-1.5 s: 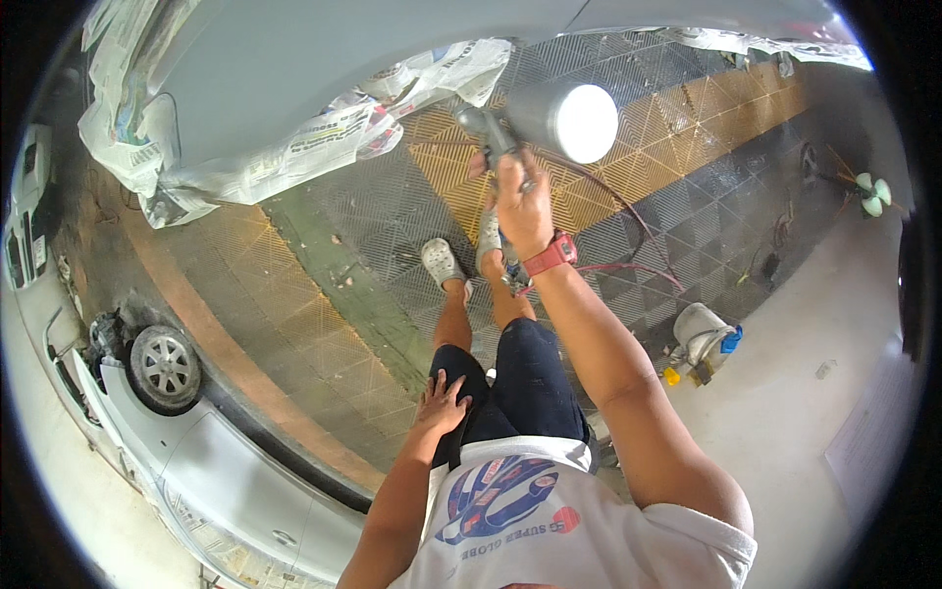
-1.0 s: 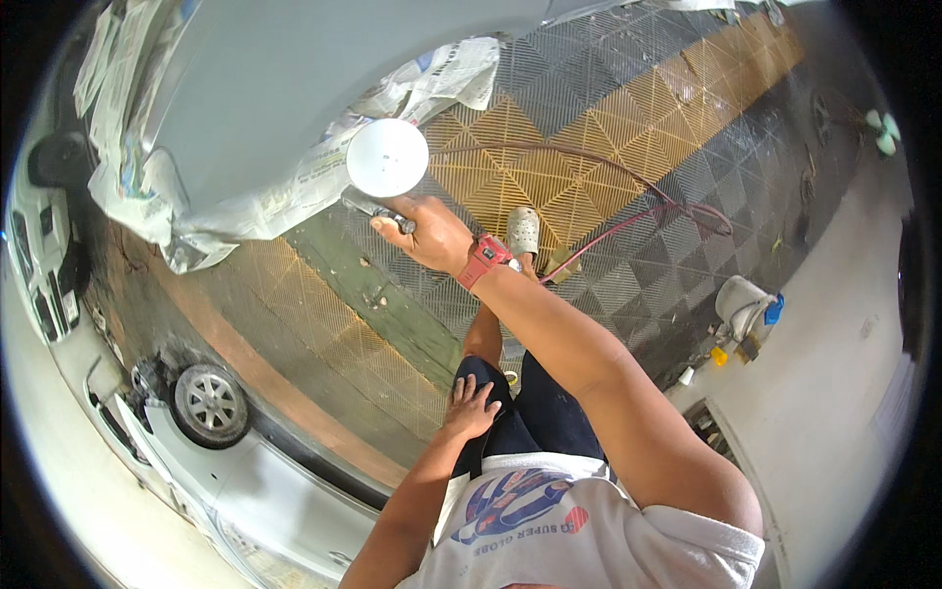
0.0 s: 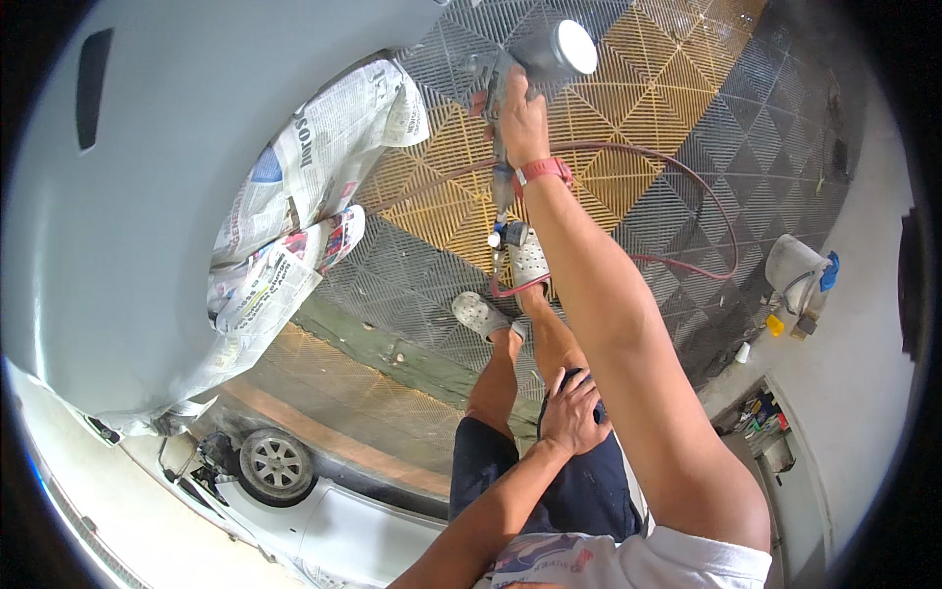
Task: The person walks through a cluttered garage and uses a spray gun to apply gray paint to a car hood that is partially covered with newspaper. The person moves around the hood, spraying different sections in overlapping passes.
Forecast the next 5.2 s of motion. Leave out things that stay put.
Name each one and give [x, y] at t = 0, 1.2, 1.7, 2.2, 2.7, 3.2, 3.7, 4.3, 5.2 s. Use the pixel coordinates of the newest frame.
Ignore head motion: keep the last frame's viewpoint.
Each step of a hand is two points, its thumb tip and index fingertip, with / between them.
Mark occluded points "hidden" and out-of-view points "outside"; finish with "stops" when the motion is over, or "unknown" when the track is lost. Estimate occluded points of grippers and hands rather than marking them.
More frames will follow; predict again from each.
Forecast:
spray gun with metal cup and air hose: [515, 66] [563, 22] [555, 6] [495, 78] [497, 84] [525, 83] [592, 2] [759, 6] hidden
left hand: [612, 411]/[607, 382] [619, 400]/[606, 388] [625, 398]/[615, 384] [630, 409]/[621, 383] [628, 419]/[619, 391] [618, 417]/[609, 402] [595, 419]/[586, 401] [456, 465]/[451, 459] [436, 482]/[438, 470]
right hand: [518, 66]/[488, 93] [577, 14]/[529, 34] [521, 14]/[520, 25] [479, 101]/[481, 88] [478, 107]/[479, 93] [494, 117]/[487, 133] outside/[533, 17] [779, 2]/[637, 15] unknown

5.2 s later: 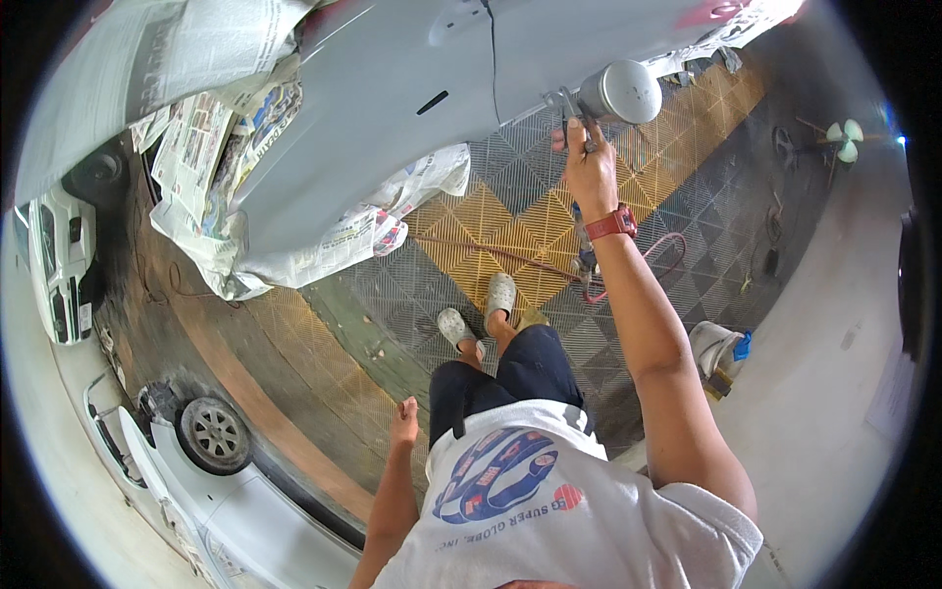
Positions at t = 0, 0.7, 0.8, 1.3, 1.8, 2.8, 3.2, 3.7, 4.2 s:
spray gun with metal cup and air hose: [595, 102] [514, 99] [561, 74] [470, 108] [284, 236] [448, 20] [239, 186] [261, 131] outside
left hand: [413, 398]/[410, 403] [408, 395]/[408, 395] [410, 396]/[408, 397] [405, 396]/[407, 396] [370, 399]/[375, 399] [350, 369]/[354, 369] [350, 379]/[355, 378] [354, 383]/[359, 383] [358, 365]/[361, 366]
right hand: [567, 121]/[562, 125] [499, 133]/[495, 138] [536, 103]/[532, 112] [447, 147]/[448, 157] [274, 286]/[289, 263] [405, 50]/[434, 75] [230, 226]/[258, 220] [247, 173]/[282, 175] outside/[499, 11]

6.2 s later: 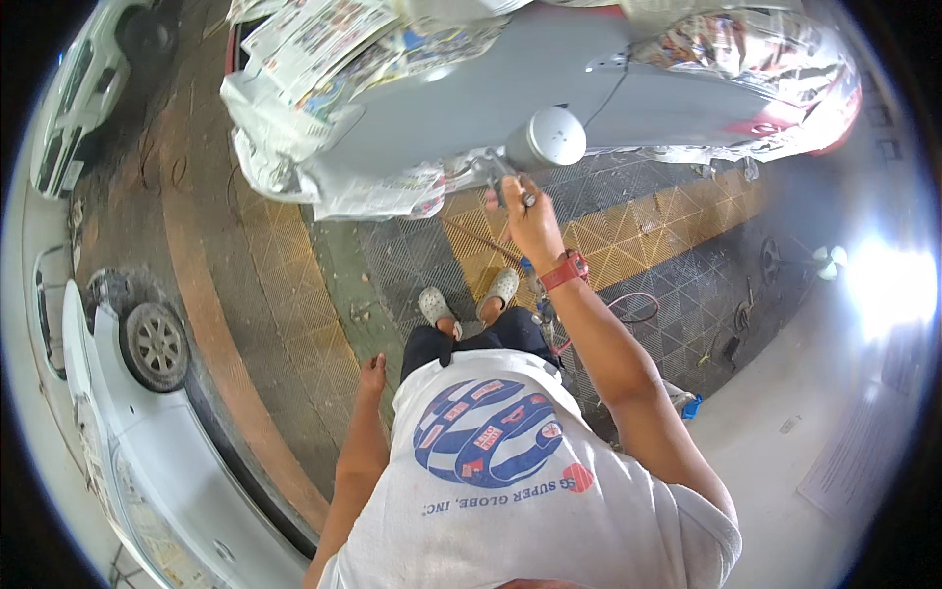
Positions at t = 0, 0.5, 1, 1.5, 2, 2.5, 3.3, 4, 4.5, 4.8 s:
spray gun with metal cup and air hose: [527, 152] [391, 185] [437, 214] [480, 212] [523, 200] [585, 179] [644, 261] [683, 232] [693, 204] [651, 196]
left hand: [384, 352]/[379, 356] [353, 376]/[353, 377] [363, 384]/[361, 386] [365, 368]/[361, 365] [411, 364]/[404, 360] [437, 361]/[429, 358] [486, 285]/[475, 285] [579, 308]/[558, 302] [637, 331]/[609, 319] [628, 331]/[603, 318]
right hand: [506, 179]/[506, 175] [366, 212]/[373, 191] [408, 227]/[417, 214] [462, 223]/[466, 215] [503, 219]/[503, 213] [568, 188]/[556, 195] [632, 267]/[628, 272] [679, 238]/[677, 243] [685, 211]/[682, 212] [642, 201]/[636, 193]

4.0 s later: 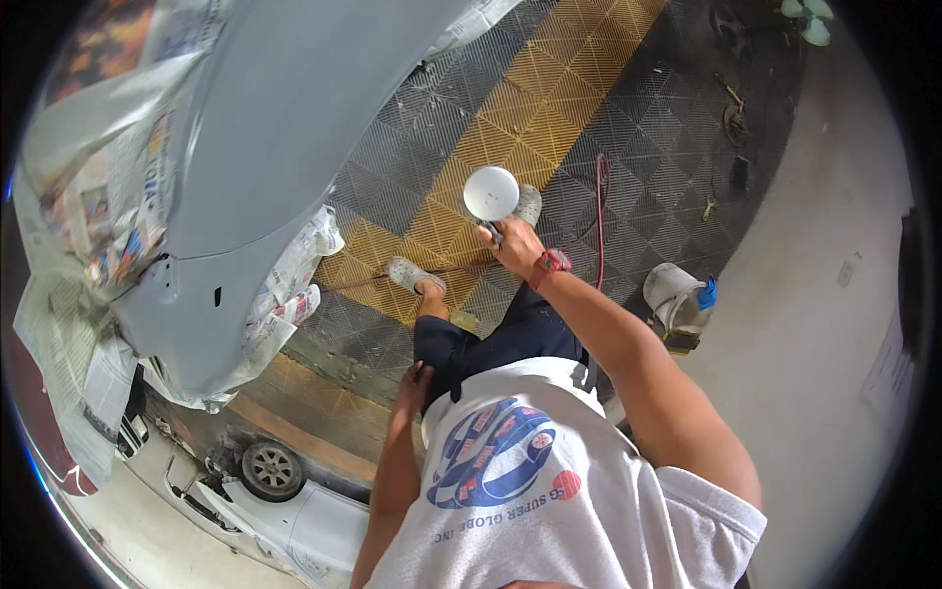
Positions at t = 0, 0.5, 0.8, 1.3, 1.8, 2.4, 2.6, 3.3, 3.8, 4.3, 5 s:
spray gun with metal cup and air hose: [490, 203] [485, 140] [423, 179] [397, 195] [435, 111] [543, 2] outside [470, 68] [368, 170] [491, 30] outside
left hand: [425, 366]/[415, 357] [520, 336]/[492, 326] [524, 326]/[495, 316] [546, 311]/[520, 310] [552, 306]/[531, 306] stops
right hand: [480, 229]/[491, 224] [471, 172]/[479, 162] [410, 205]/[411, 183] [394, 218]/[392, 202] [429, 124]/[431, 130] [533, 7]/[532, 20] outside/[554, 0] [465, 88]/[468, 100] [373, 187]/[377, 184] [487, 45]/[490, 56] outside

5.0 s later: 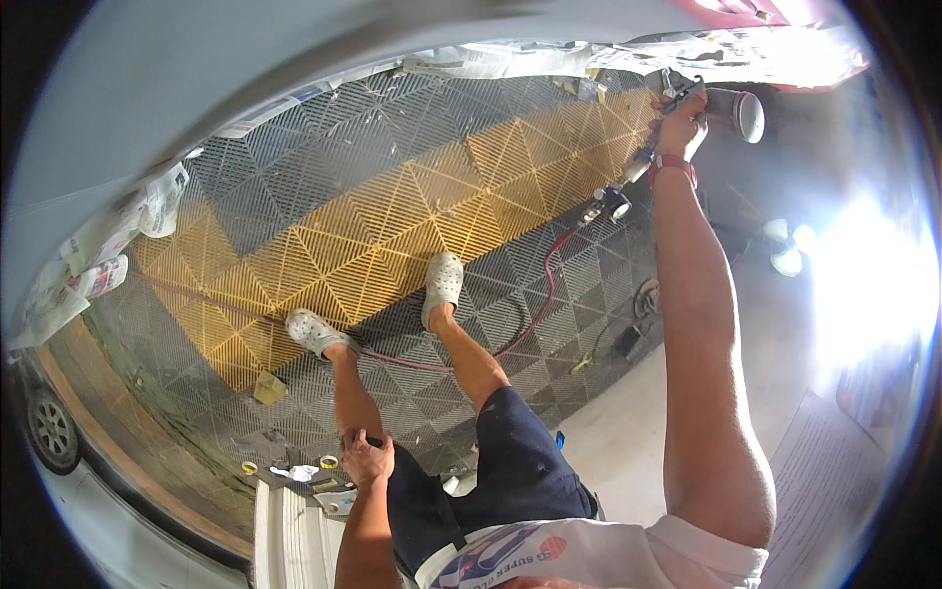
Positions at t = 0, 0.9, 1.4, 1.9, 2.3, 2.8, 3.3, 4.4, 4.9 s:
spray gun with metal cup and air hose: [706, 106] [198, 186] [429, 75] [693, 106] [755, 126] [420, 104] [113, 204] [246, 124] [78, 175]
left hand: [384, 436]/[363, 430] [382, 436]/[363, 434] [383, 435]/[363, 434] [383, 432]/[363, 430] [387, 434]/[363, 429] [356, 445]/[345, 436] [299, 482]/[299, 473] [255, 487]/[256, 473] [251, 495]/[254, 482]
right hand: [700, 91]/[666, 89] [185, 240]/[201, 205] [399, 118]/[391, 137] [683, 111]/[650, 119] [745, 102]/[706, 98] [366, 162]/[371, 164] [105, 279]/[138, 256] [181, 243]/[231, 212] [57, 298]/[120, 226]

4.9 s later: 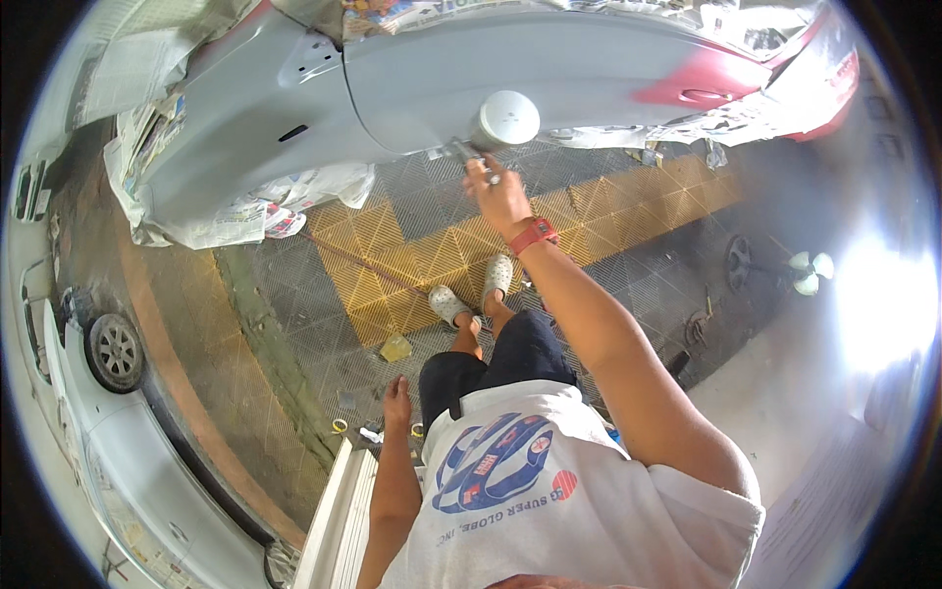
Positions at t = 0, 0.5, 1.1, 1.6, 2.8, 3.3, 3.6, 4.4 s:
spray gun with metal cup and air hose: [490, 134] [682, 144] [524, 134] [581, 110] [474, 101] [659, 94] [738, 118] [484, 66]
left hand: [403, 377]/[400, 376] [398, 367]/[395, 365] [398, 370]/[392, 367] [397, 372]/[392, 369] [400, 366]/[394, 366] [402, 366]/[396, 365] [395, 356]/[391, 355] [406, 368]/[402, 366]
right hand: [472, 162]/[479, 159] [660, 150]/[649, 159] [497, 164]/[501, 162] [559, 133]/[558, 134] [458, 143]/[455, 140] [637, 108]/[622, 110] [722, 115]/[702, 119] [462, 100]/[457, 114]

